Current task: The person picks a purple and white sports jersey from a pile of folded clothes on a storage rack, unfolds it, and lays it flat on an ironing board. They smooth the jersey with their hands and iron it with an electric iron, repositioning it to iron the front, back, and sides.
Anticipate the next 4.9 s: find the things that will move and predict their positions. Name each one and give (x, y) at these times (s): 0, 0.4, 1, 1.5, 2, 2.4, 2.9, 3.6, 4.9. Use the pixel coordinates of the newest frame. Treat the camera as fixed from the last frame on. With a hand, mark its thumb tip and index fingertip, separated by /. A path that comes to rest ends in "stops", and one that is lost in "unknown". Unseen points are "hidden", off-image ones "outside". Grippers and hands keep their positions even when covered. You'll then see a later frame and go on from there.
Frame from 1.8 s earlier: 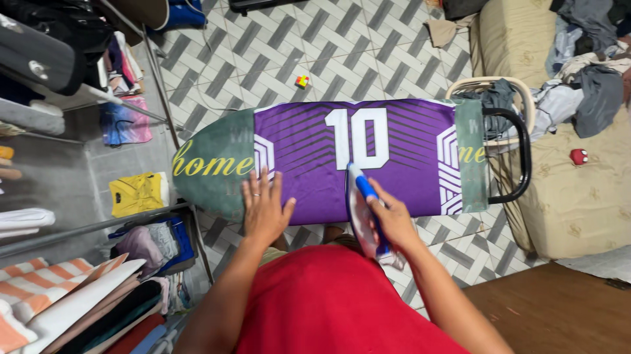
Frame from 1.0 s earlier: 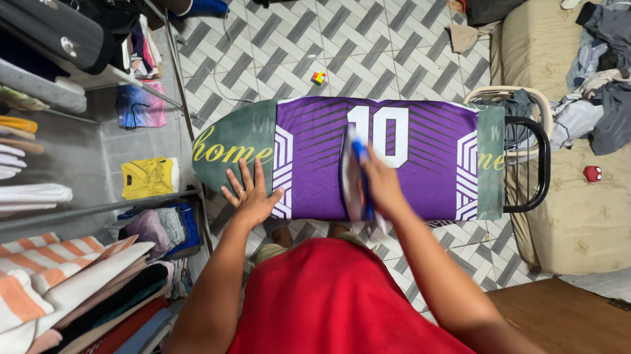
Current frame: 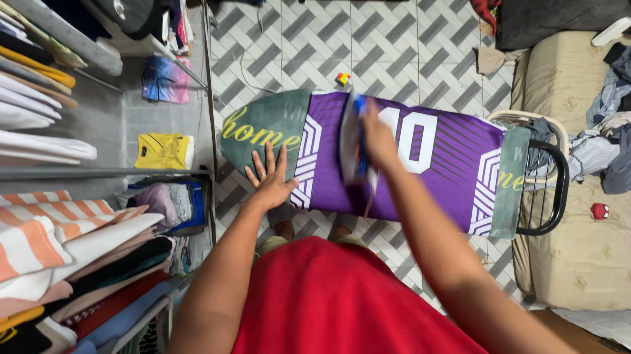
blue and white electric iron: (356, 138) (347, 129) (329, 140) (330, 141) (332, 139) (342, 137) (334, 149) (338, 177) (338, 205)
left hand: (298, 180)/(281, 144) (297, 180)/(282, 144) (295, 176)/(281, 139) (294, 175)/(281, 139) (294, 174)/(282, 138) (294, 174)/(282, 138) (295, 174)/(282, 138) (295, 167)/(283, 141) (287, 160)/(282, 142)
right hand: (364, 118)/(371, 99) (354, 101)/(357, 86) (328, 115)/(331, 101) (323, 120)/(323, 105) (325, 118)/(325, 104) (339, 116)/(341, 101) (328, 130)/(326, 114) (334, 176)/(323, 151) (332, 225)/(310, 204)

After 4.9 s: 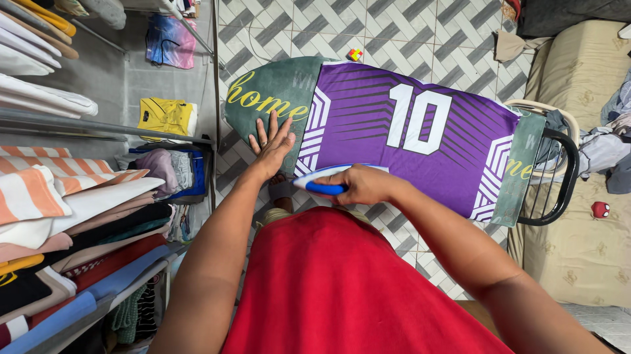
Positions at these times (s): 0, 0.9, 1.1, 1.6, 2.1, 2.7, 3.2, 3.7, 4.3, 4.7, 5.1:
blue and white electric iron: (342, 182) (348, 169) (348, 181) (397, 142) (385, 177) (396, 174) (421, 175) (463, 177) (473, 153) (463, 152) (482, 160)
right hand: (335, 202)/(313, 180) (340, 172)/(322, 143) (350, 186)/(330, 162) (388, 145)/(382, 129) (372, 186)/(372, 167) (384, 172)/(387, 153) (409, 180)/(410, 158) (463, 170)/(466, 153) (481, 136)/(501, 115) (471, 138)/(482, 122) (495, 143)/(508, 133)

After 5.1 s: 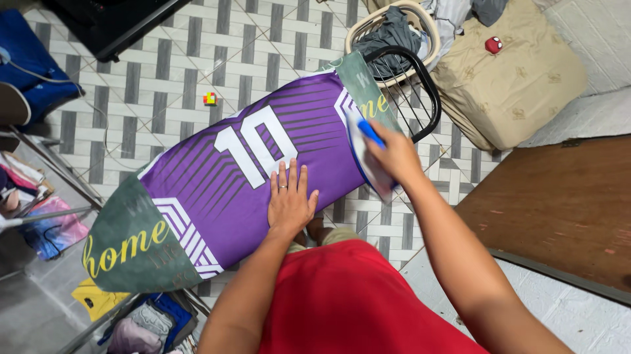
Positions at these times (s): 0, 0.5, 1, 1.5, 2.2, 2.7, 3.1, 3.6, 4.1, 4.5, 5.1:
blue and white electric iron: (373, 152) (366, 116) (431, 105) (433, 95) (427, 86) stops
purple and white number 10 jersey: (259, 170) (259, 170) (259, 170) (259, 170) (293, 154) (297, 149) (281, 152) (290, 163) (293, 161) (291, 160) (281, 162)
left hand: (316, 191)/(303, 164) (308, 193)/(295, 165) (375, 157)/(360, 134) (404, 144)/(389, 120) (225, 200)/(192, 199) (193, 188)/(191, 189) (134, 154)/(134, 155) (174, 171)/(163, 167) (207, 202)/(200, 206) (222, 247)/(221, 246) (233, 230)/(212, 225)
right hand: (366, 140)/(369, 121) (361, 101)/(363, 81) (429, 92)/(429, 72) (429, 82)/(427, 63) (376, 112)/(384, 91) (376, 87)/(382, 88) (359, 35)/(363, 38) (352, 71)/(355, 59) (367, 112)/(381, 114) (392, 140)/(394, 142) (375, 134)/(383, 113)

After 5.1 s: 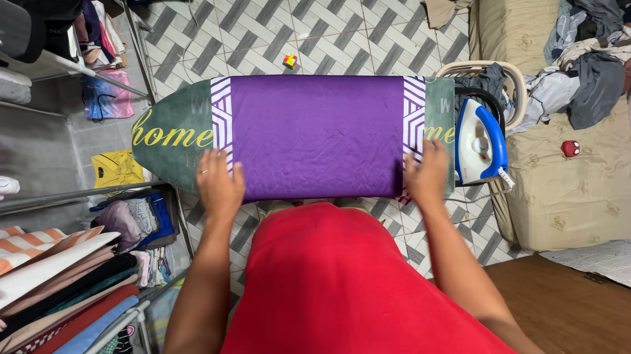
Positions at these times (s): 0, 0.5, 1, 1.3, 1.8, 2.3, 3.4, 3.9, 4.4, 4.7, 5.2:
blue and white electric iron: (480, 143) (480, 143) (480, 143) (480, 143) (480, 143) (480, 143) (412, 147) (417, 159) (420, 90) (420, 166) (429, 96)
left hand: (239, 166)/(224, 151) (254, 163)/(235, 139) (250, 104)/(229, 79) (246, 115)/(226, 91) (256, 161)/(239, 134) (358, 158)/(351, 128) (353, 171)/(347, 142) stops
right hand: (407, 155)/(425, 140) (394, 162)/(412, 140) (391, 112)/(411, 91) (389, 117)/(411, 98) (385, 159)/(404, 139) (424, 147)/(432, 129) (413, 141)/(423, 117) (419, 156)/(428, 130) (425, 74)/(433, 55) (423, 163)/(432, 139) (432, 79)/(441, 60)

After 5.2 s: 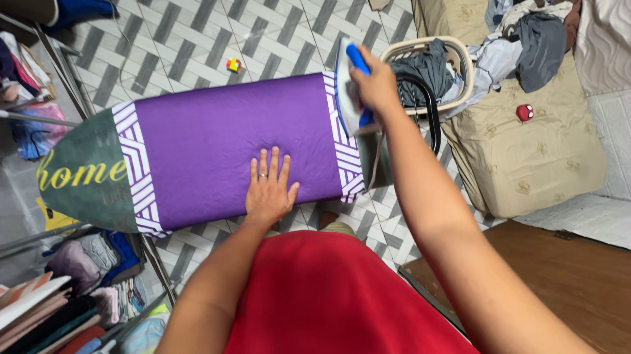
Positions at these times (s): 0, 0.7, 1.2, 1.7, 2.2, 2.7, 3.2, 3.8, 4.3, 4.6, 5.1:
blue and white electric iron: (355, 88) (346, 109) (357, 190) (324, 92) (322, 143) (307, 171) (288, 95) (260, 117) (284, 202) (258, 116) (260, 195)
left hand: (298, 184)/(287, 155) (298, 183)/(287, 154) (301, 183)/(290, 154) (295, 184)/(282, 157) (238, 185)/(215, 163) (230, 187)/(207, 162) (230, 188)/(207, 165) (227, 187)/(205, 164) (179, 194)/(148, 174) stops
right hand: (350, 71)/(357, 49) (341, 95)/(349, 66) (353, 189)/(357, 163) (320, 67)/(318, 48) (326, 133)/(326, 111) (304, 160)/(305, 139) (277, 71)/(277, 54) (248, 89)/(247, 66) (278, 194)/(281, 175) (245, 99)/(249, 80) (252, 189)/(255, 167)

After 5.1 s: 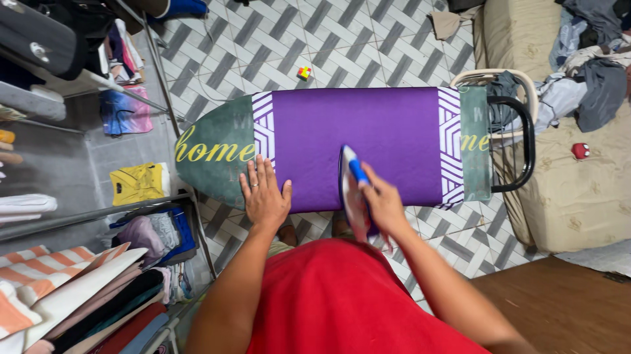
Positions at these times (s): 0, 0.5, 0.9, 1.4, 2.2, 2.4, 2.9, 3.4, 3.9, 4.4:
blue and white electric iron: (359, 194) (335, 156) (321, 127) (315, 186) (300, 156) (293, 119) (291, 146) (298, 164) (311, 194) (315, 215)
left hand: (288, 181)/(264, 158) (286, 180)/(261, 158) (285, 181)/(260, 159) (276, 180)/(261, 158) (265, 209)/(232, 177) (266, 210)/(232, 179) (266, 209)/(233, 178) (266, 209)/(232, 176) (255, 199)/(233, 176) (249, 198)/(234, 180)
right hand: (364, 186)/(364, 167) (336, 138)/(338, 115) (320, 105)/(325, 84) (314, 176)/(315, 155) (296, 139)/(299, 117) (284, 93)/(286, 75) (279, 131)/(270, 112) (289, 158)/(275, 142) (306, 197)/(284, 184) (310, 222)/(285, 210)

